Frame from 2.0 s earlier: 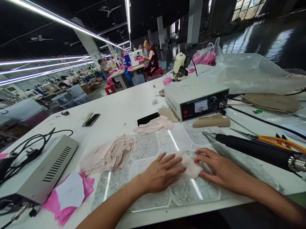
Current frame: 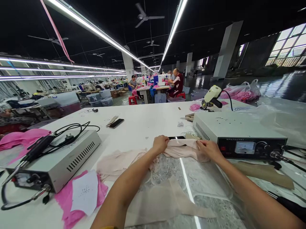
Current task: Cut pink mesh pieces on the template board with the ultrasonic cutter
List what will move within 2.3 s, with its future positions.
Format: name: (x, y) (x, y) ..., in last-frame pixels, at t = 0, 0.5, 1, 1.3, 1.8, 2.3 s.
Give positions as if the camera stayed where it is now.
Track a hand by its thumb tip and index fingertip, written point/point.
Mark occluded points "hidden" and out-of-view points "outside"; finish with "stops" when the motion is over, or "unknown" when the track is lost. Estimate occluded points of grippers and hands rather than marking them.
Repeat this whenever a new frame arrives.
pale pink mesh piece: (184, 148) (214, 206) (227, 215) outside outside outside
left hand: (172, 142)/(170, 138) (180, 218)/(191, 204) outside/(214, 224) outside outside outside

